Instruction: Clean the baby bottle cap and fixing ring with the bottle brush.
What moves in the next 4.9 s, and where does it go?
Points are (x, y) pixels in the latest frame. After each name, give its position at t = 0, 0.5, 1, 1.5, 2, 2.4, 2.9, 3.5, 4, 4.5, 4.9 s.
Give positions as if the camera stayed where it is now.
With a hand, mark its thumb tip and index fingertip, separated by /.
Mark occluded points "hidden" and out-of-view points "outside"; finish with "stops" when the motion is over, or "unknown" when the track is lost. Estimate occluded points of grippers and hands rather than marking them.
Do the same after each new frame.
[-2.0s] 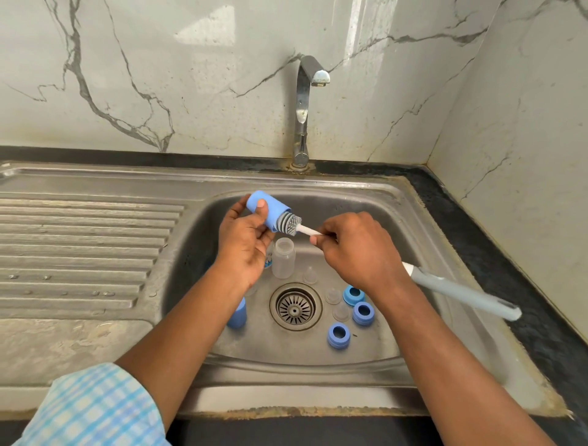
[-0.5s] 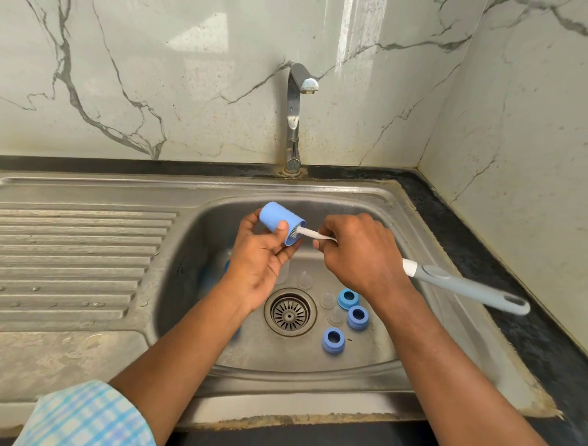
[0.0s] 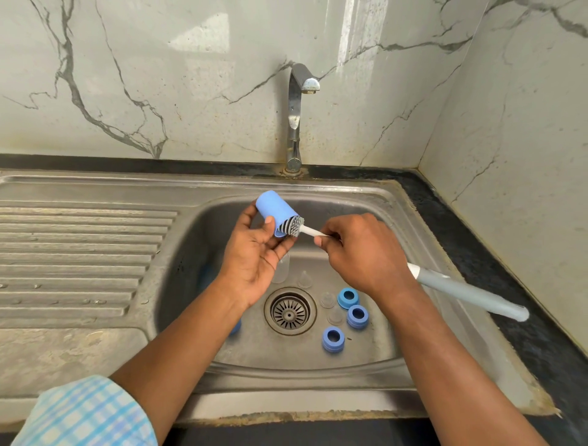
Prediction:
light blue cylindrical bottle cap: (277, 211) (254, 201) (261, 215) (273, 207) (282, 215) (276, 216) (284, 217) (260, 205) (287, 213) (279, 209) (284, 208)
grey and white long-handled bottle brush: (413, 270) (408, 269) (409, 266) (407, 280) (406, 269) (410, 274) (408, 274) (419, 288) (412, 275) (417, 279) (422, 280)
left hand: (275, 219)/(271, 200) (254, 213)/(246, 193) (264, 208)/(262, 204) (272, 211)/(261, 198) (278, 207)/(271, 204) (274, 215)/(265, 204) (281, 220)/(276, 204) (255, 199)/(246, 199) (275, 207)/(285, 210) (275, 208)/(278, 202) (289, 221)/(279, 200)
right hand: (315, 234)/(322, 243) (309, 231)/(324, 251) (323, 238)/(322, 244) (310, 231)/(314, 240) (316, 227)/(319, 241) (314, 241)/(319, 237) (316, 228)/(327, 246) (312, 241)/(331, 264) (328, 212)/(335, 231) (324, 216)/(338, 242) (334, 211)/(347, 237)

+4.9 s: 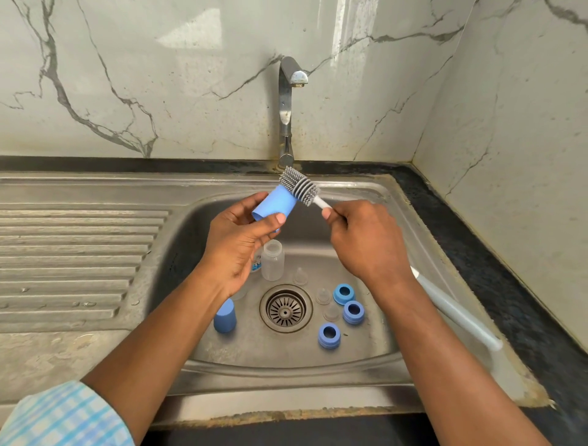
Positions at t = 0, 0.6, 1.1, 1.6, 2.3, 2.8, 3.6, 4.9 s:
light blue cylindrical bottle cap: (275, 204) (268, 207) (270, 201) (271, 197) (265, 204) (274, 207) (276, 207) (261, 204)
grey and white long-handled bottle brush: (414, 274) (394, 275) (406, 275) (411, 275) (394, 273) (404, 274) (405, 273) (414, 280)
left hand: (280, 217)/(270, 196) (279, 220)/(263, 196) (278, 215)/(261, 191) (268, 210)/(260, 198) (275, 221)/(257, 202) (279, 226)/(263, 202) (278, 218)/(265, 199) (274, 210)/(267, 198)
right hand: (326, 206)/(339, 232) (309, 207)/(315, 231) (322, 205)/(331, 229) (326, 205)/(336, 232) (303, 215)/(313, 236) (319, 205)/(330, 230) (318, 209)/(328, 233) (310, 213)/(336, 243)

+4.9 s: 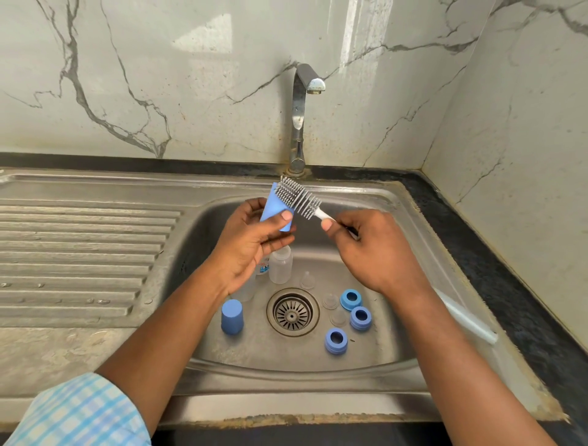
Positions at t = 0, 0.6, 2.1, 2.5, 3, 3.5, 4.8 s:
light blue cylindrical bottle cap: (277, 208) (279, 213) (299, 210) (318, 231) (342, 269) (333, 277) (333, 277)
bright blue dome-shaped bottle cap: hidden hidden hidden (235, 264) (235, 264) (235, 264) (245, 215)
grey and white long-handled bottle brush: (428, 289) (430, 279) (424, 280) (443, 293) (432, 296) (430, 297) (414, 280)
left hand: (288, 214)/(280, 202) (287, 226)/(282, 194) (292, 218)/(300, 199) (313, 241)/(308, 225) (333, 278)/(331, 262) (326, 257)/(323, 246) (236, 211)/(238, 200)
right hand: (325, 219)/(349, 249) (328, 216)/(350, 247) (334, 206)/(345, 234) (359, 221)/(368, 243) (362, 230)/(370, 240) (356, 234)/(366, 250) (336, 239)/(335, 234)

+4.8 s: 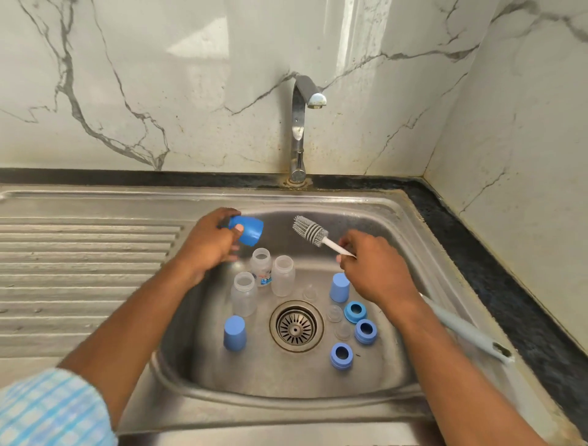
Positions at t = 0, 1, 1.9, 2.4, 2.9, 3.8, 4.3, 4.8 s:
bright blue dome-shaped bottle cap: (246, 230) (270, 228) (258, 229) (256, 231) (260, 231) (266, 237) (257, 227) (267, 241)
grey and white long-handled bottle brush: (422, 297) (404, 294) (414, 276) (411, 275) (412, 277) (398, 297) (402, 301) (399, 287)
left hand: (237, 226)/(239, 214) (267, 240)/(264, 219) (259, 230)/(259, 217) (258, 235)/(251, 221) (260, 240)/(250, 221) (269, 237)/(263, 220) (261, 226)/(252, 214) (272, 236)/(263, 222)
right hand: (340, 254)/(339, 248) (310, 253)/(313, 256) (320, 255)/(321, 252) (316, 255)/(317, 253) (316, 254)/(315, 252) (306, 251)/(308, 257) (303, 261)/(308, 259) (302, 250)/(315, 267)

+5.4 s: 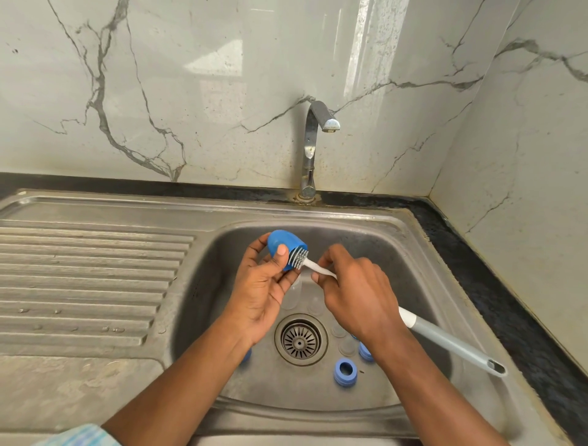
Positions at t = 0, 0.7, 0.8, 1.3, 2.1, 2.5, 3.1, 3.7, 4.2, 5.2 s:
bright blue dome-shaped bottle cap: (287, 247) (281, 251) (274, 247) (288, 244) (281, 240) (281, 244) (279, 247) (293, 252) (280, 244) (280, 238)
grey and white long-handled bottle brush: (406, 317) (410, 308) (410, 319) (414, 317) (418, 315) (421, 315) (410, 320) (417, 322) (415, 318) (416, 315)
left hand: (285, 249)/(280, 232) (288, 249)/(271, 237) (281, 243)/(265, 237) (278, 242)/(282, 234) (277, 244)/(286, 240) (283, 252)/(284, 235) (289, 264)/(287, 236) (301, 272)/(293, 232) (271, 239)/(284, 240) (264, 234)/(279, 228)
right hand: (315, 269)/(322, 265) (316, 263)/(322, 274) (315, 263)/(319, 276) (321, 267)/(323, 271) (324, 263)/(332, 280) (324, 267)/(339, 287) (316, 266)/(330, 285) (335, 250)/(344, 272) (323, 261)/(334, 281) (320, 263)/(338, 283)

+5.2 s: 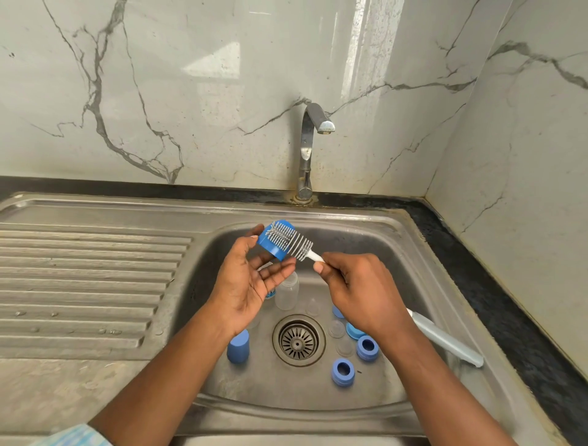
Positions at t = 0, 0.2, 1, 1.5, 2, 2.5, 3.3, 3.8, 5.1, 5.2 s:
bright blue dome-shaped bottle cap: (277, 239) (282, 237) (281, 237) (274, 235) (278, 233) (274, 232) (285, 246) (280, 242) (298, 263) (300, 264)
grey and white long-handled bottle brush: (411, 314) (413, 317) (414, 314) (412, 319) (412, 318) (408, 314) (424, 319) (425, 321) (445, 333) (444, 334)
left hand: (260, 235)/(275, 229) (278, 240)/(287, 237) (264, 230)/(292, 245) (258, 229)/(280, 234) (265, 227)/(288, 238) (257, 224)/(289, 239) (298, 275)/(282, 232) (286, 265)/(276, 227) (311, 282)/(296, 242) (312, 280)/(304, 245)
right hand: (317, 263)/(334, 283) (322, 258)/(334, 279) (329, 246)/(333, 263) (319, 258)/(333, 280) (316, 260)/(332, 281) (319, 251)/(331, 273) (330, 249)/(344, 274) (327, 256)/(342, 281) (362, 257)/(366, 272) (360, 259)/(364, 274)

